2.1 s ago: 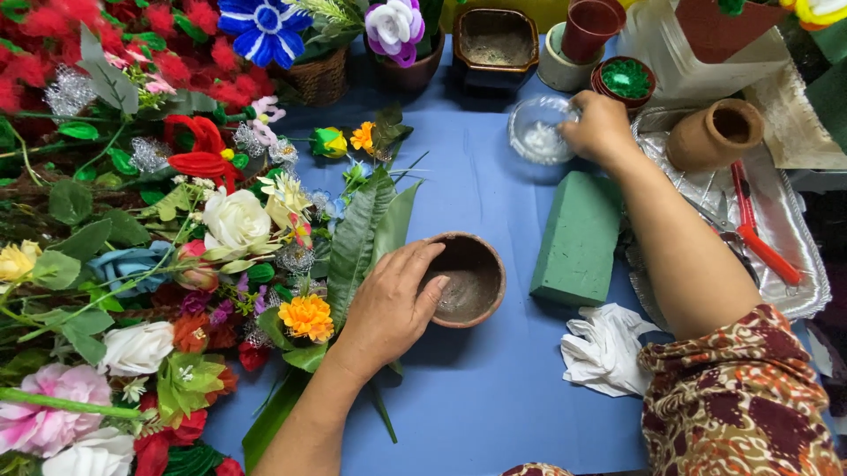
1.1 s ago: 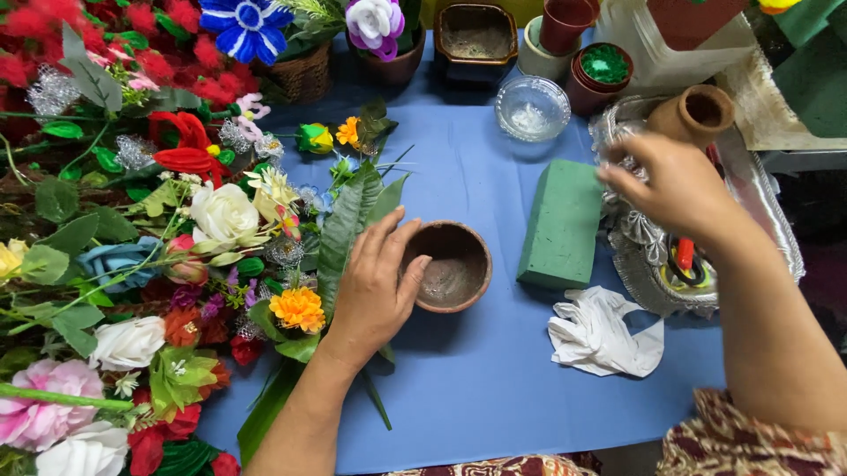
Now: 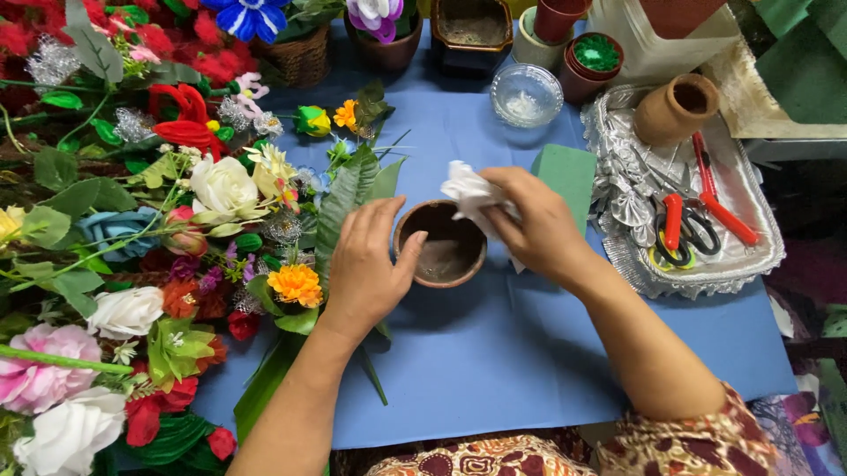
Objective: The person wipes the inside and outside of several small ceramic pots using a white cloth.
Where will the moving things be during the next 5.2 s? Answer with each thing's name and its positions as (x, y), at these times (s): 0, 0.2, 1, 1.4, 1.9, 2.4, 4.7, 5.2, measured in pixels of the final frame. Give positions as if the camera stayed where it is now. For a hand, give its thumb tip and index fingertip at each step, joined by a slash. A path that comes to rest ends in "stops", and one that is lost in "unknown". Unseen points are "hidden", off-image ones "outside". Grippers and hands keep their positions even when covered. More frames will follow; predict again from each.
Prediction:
round brown clay pot: (441, 245) (438, 255) (431, 246) (438, 244) (413, 253) (432, 235) stops
white cloth: (476, 198) (409, 205) (440, 206) (485, 219) (423, 216) (421, 256) (488, 190) (488, 190)
left hand: (425, 235)/(404, 197) (410, 243)/(400, 227) (391, 227)/(400, 219) (396, 229)/(400, 216) (370, 213)/(378, 182) (388, 217)/(405, 203) (606, 402)/(616, 389) (620, 473)/outside
right hand: (483, 204)/(479, 182) (427, 213)/(415, 192) (454, 215)/(460, 210) (492, 213)/(507, 220) (403, 243)/(390, 233) (429, 277)/(414, 292) unknown

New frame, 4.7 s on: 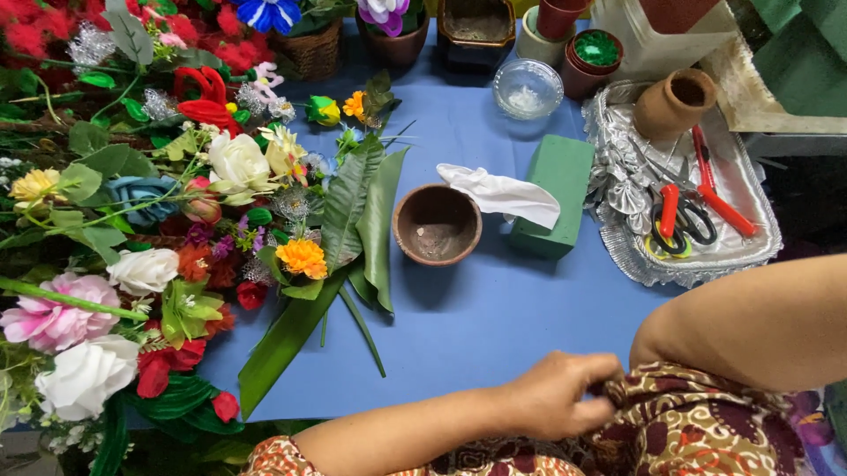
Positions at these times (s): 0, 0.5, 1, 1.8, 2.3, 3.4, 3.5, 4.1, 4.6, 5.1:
round brown clay pot: (437, 225) (437, 225) (437, 225) (437, 225) (432, 246) (437, 238) (435, 237) (436, 251) (442, 224) (461, 227)
white cloth: (500, 194) (500, 194) (499, 148) (504, 168) (453, 232) (454, 233) (454, 235) (450, 248) (450, 233) (469, 221)
left hand: (607, 409)/(618, 397) outside (459, 185)/(456, 135) (423, 177)/(493, 151) (419, 212)/(415, 162) (419, 208)/(419, 164) (421, 206)/(419, 166) (435, 218)/(441, 192) (422, 208)/(427, 181) (445, 203)/(443, 199)

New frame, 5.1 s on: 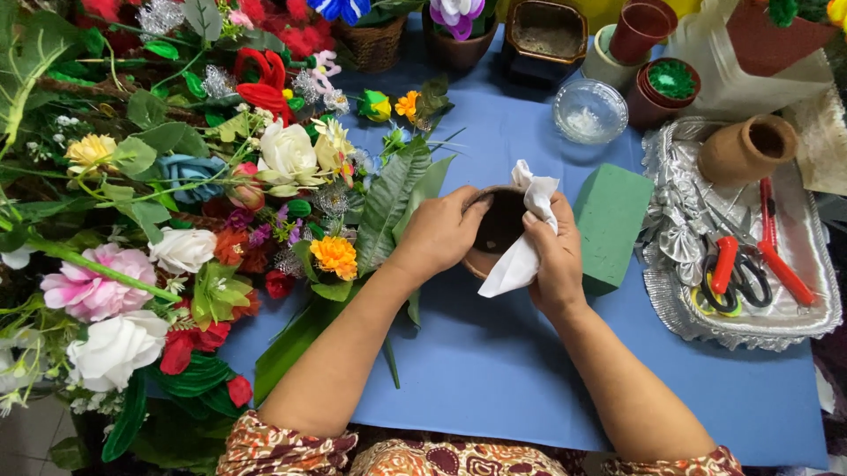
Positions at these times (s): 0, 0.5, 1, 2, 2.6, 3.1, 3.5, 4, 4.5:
round brown clay pot: (502, 233) (512, 227) (501, 228) (505, 216) (486, 196) (493, 205) (499, 217) (502, 218) (493, 202)
white cloth: (527, 230) (553, 215) (542, 219) (519, 233) (513, 223) (513, 226) (519, 227) (530, 210) (538, 193)
left hand: (486, 206)/(484, 201) (483, 197)/(488, 204) (470, 199)/(477, 188) (486, 199)/(480, 179) (456, 173)/(450, 165) (467, 190)/(450, 177) (465, 207)/(472, 177) (469, 207)/(479, 175) (458, 196)/(458, 168)
right hand: (530, 213)/(529, 195) (574, 202)/(539, 186) (553, 211)/(524, 208) (530, 197)/(521, 188) (533, 197)/(525, 188) (523, 204)/(529, 183) (527, 211)/(530, 188) (538, 205)/(537, 178) (559, 209)/(551, 177)

